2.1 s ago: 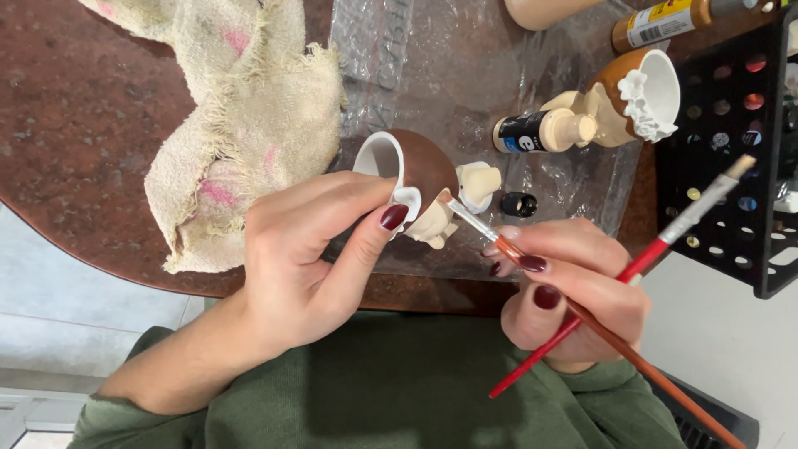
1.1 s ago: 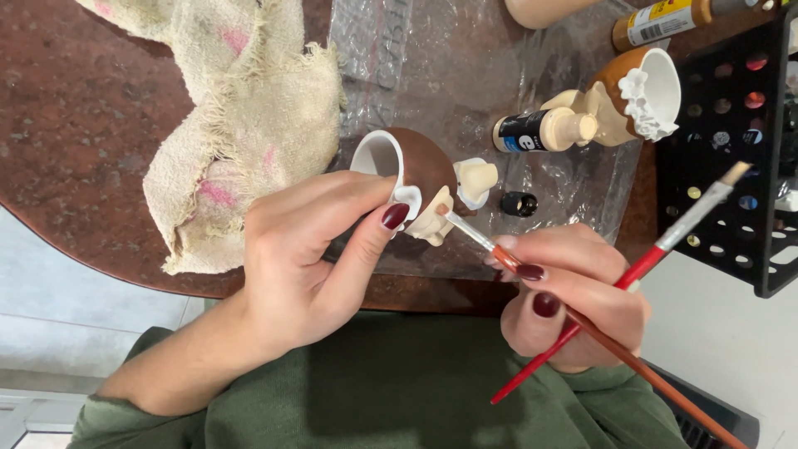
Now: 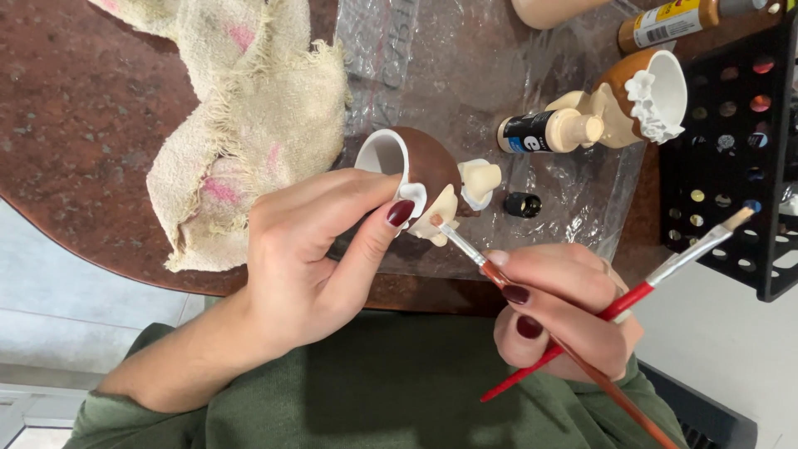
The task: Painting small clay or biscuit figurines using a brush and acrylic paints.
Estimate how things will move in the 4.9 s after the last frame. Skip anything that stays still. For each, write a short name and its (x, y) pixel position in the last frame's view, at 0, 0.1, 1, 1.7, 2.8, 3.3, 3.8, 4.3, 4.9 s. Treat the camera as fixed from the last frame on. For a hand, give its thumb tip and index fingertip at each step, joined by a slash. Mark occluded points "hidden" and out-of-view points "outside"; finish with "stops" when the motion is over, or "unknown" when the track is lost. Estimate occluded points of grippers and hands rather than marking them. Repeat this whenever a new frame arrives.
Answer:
girl figurine with dark brown hair and white flower crown: (426, 178) (426, 178) (425, 225) (477, 286) (439, 201) (414, 203) (417, 194) (419, 200) (424, 195)
orange-brown handled paintbrush: (561, 342) (550, 342) (630, 307) (548, 242) stops
red handled paintbrush: (618, 307) (605, 306) (676, 310) (742, 375) outside outside outside outside outside
left hand: (397, 204)/(406, 183) (397, 204)/(406, 182) (376, 189)/(403, 195) (467, 239)/(478, 237) (349, 235)/(388, 182) (342, 227)/(361, 187) (346, 218)/(364, 179) (349, 221)/(370, 187) (347, 215)/(367, 179)
right hand: (517, 313)/(534, 286) (512, 305)/(531, 290) (627, 276)/(630, 270) (586, 324)/(697, 312) outside/(752, 246) outside/(734, 187) (729, 149)/(661, 152) (705, 143)/(647, 148) (735, 148)/(662, 147)

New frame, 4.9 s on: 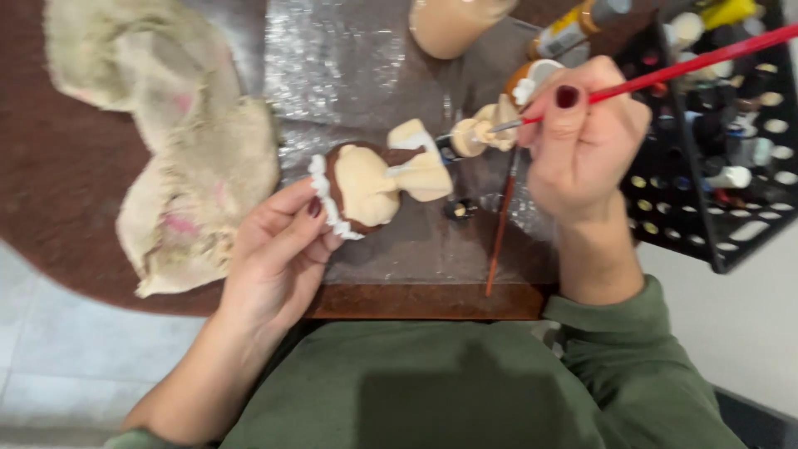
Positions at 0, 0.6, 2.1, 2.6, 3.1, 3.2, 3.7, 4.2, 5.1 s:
girl figurine with dark brown hair and white flower crown: (377, 182) (395, 190) (402, 203) stops
red handled paintbrush: (648, 80) (626, 199) (524, 279) (521, 281) (523, 284) (523, 285) (527, 285) (530, 288) (512, 259)
left hand: (313, 206)/(328, 177) (333, 219)/(348, 188) (350, 229)/(367, 195) stops
right hand: (574, 86)/(545, 102) (603, 202)/(611, 184) (436, 265)/(456, 256) (432, 269)/(450, 259) (434, 270)/(449, 260) (435, 270)/(452, 261) (440, 264)/(458, 259) (443, 268)/(466, 262) (442, 256)/(463, 236)

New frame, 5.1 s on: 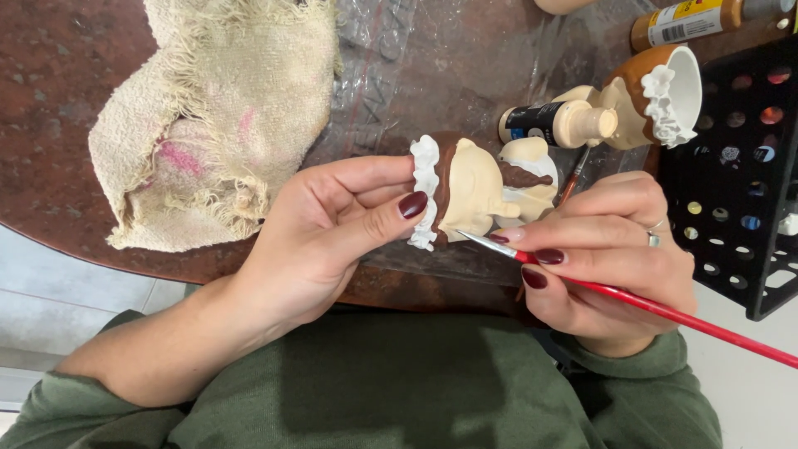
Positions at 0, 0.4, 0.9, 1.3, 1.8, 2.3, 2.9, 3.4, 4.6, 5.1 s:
girl figurine with dark brown hair and white flower crown: (478, 188) (478, 188) (479, 188) (478, 187) (476, 188) (478, 189) (477, 189) (476, 190) (461, 134) (471, 139)
red handled paintbrush: (627, 297) (628, 296) (632, 299) (631, 300) (648, 325) (640, 329) (640, 329) (641, 327) (564, 420) (512, 403)
left hand: (408, 209)/(433, 168) (409, 210)/(433, 169) (409, 209)/(433, 168) (409, 208)/(433, 168) (407, 209)/(432, 167) (408, 209)/(435, 168) (408, 208)/(433, 170) (409, 210)/(434, 171) (378, 154)/(397, 123) (391, 158)/(412, 123)
right hand: (524, 268)/(559, 251) (518, 266)/(561, 251) (531, 268)/(568, 249) (525, 264)/(568, 252) (565, 275)/(614, 280) (539, 267)/(584, 278) (531, 266)/(581, 277) (534, 275)/(581, 281) (566, 374)/(589, 389) (598, 177)/(628, 165)

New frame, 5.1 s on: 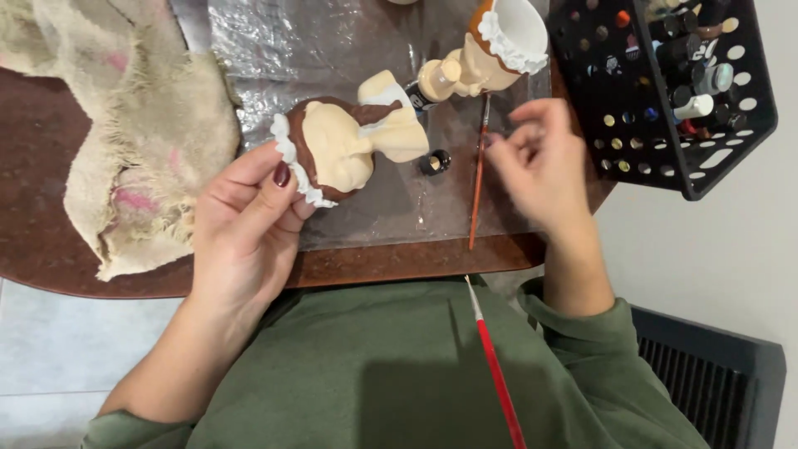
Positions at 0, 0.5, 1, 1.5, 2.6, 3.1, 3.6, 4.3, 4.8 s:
girl figurine with dark brown hair and white flower crown: (345, 140) (349, 144) (356, 141) (376, 138) (374, 131) stops
orange-brown handled paintbrush: (479, 171) (649, 167) (592, 167) (564, 222) (519, 282) (501, 294) (492, 306) (492, 313) (488, 313)
left hand: (280, 174)/(293, 142) (283, 180)/(295, 146) (301, 192)/(302, 146) (318, 191)/(320, 134) (321, 190)/(323, 133) (320, 188)/(326, 131) (317, 186)/(328, 130) stops
right hand: (500, 139)/(521, 120) (640, 178)/(634, 155) (541, 179)/(542, 153) (491, 192)/(515, 180) (441, 214)/(437, 191) (425, 242)/(429, 207) (418, 251)/(421, 218) (414, 257)/(418, 226) (412, 248)/(414, 226)

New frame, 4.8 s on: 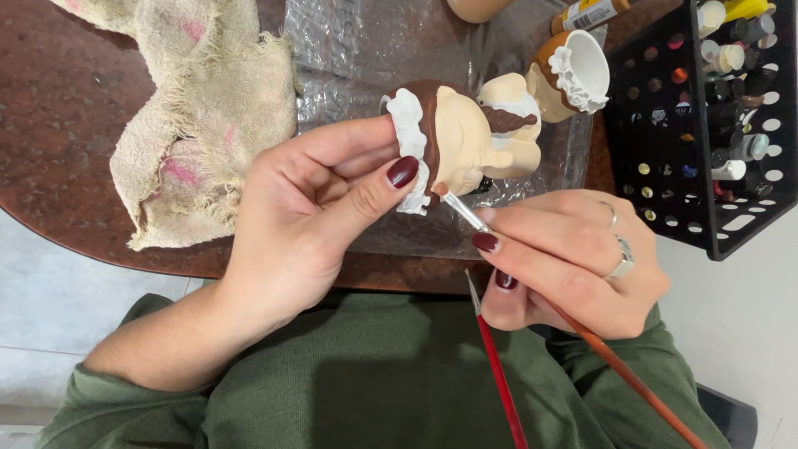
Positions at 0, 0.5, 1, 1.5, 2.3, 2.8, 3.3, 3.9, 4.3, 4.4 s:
girl figurine with dark brown hair and white flower crown: (461, 135) (460, 135) (459, 134) (459, 132) (456, 131) (447, 127) (426, 112) (434, 115) stops
orange-brown handled paintbrush: (575, 324) (576, 325) (581, 326) (579, 326) (598, 316) (729, 277) (505, 252) (503, 245) stops
left hand: (400, 175)/(415, 126) (398, 177)/(415, 125) (398, 174)/(415, 121) (398, 171)/(417, 119) (393, 174)/(406, 119) (389, 172)/(401, 115) (384, 154)/(393, 101) (390, 160)/(397, 105) stops
right hand: (488, 252)/(498, 231) (486, 260)/(499, 230) (492, 257)/(503, 232) (496, 256)/(504, 233) (513, 255)/(520, 224) (644, 246)/(638, 220) (452, 182)/(449, 176) (476, 182)/(444, 168) stops

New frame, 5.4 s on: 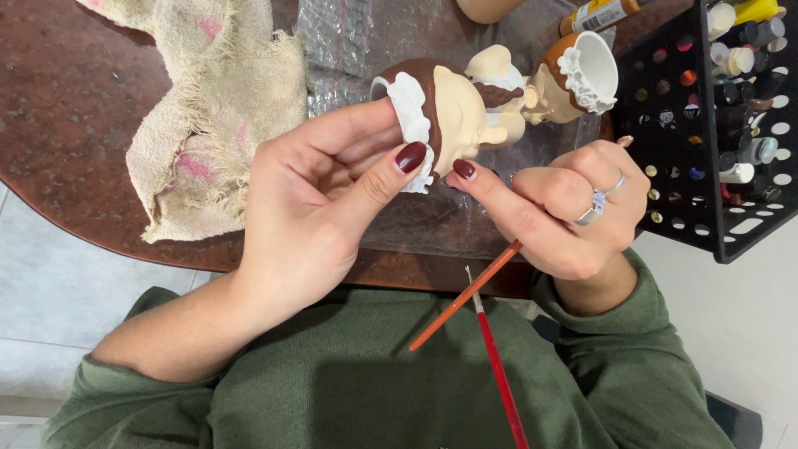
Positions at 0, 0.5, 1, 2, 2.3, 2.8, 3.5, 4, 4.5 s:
girl figurine with dark brown hair and white flower crown: (450, 114) (449, 116) (436, 110) (435, 100) (436, 100) (438, 101) (444, 100) (454, 112) (483, 134)
orange-brown handled paintbrush: (517, 246) (518, 246) (661, 169) (555, 272) (547, 262) (562, 265) (574, 260) (639, 298) (707, 344)
left hand: (406, 163)/(413, 105) (405, 162)/(414, 104) (390, 143)/(400, 94) (389, 138)/(396, 88) (391, 139)/(399, 88) (394, 142)/(401, 89) (395, 142)/(405, 91) (388, 147)/(401, 101) (390, 168)/(412, 116)
right hand: (482, 186)/(458, 165) (477, 179)/(463, 172) (663, 180)/(628, 130) (505, 204)/(499, 190) (503, 205)/(496, 191) (512, 200)/(505, 186) (517, 198)/(509, 182) (554, 221)/(553, 208) (720, 326)/(662, 275)

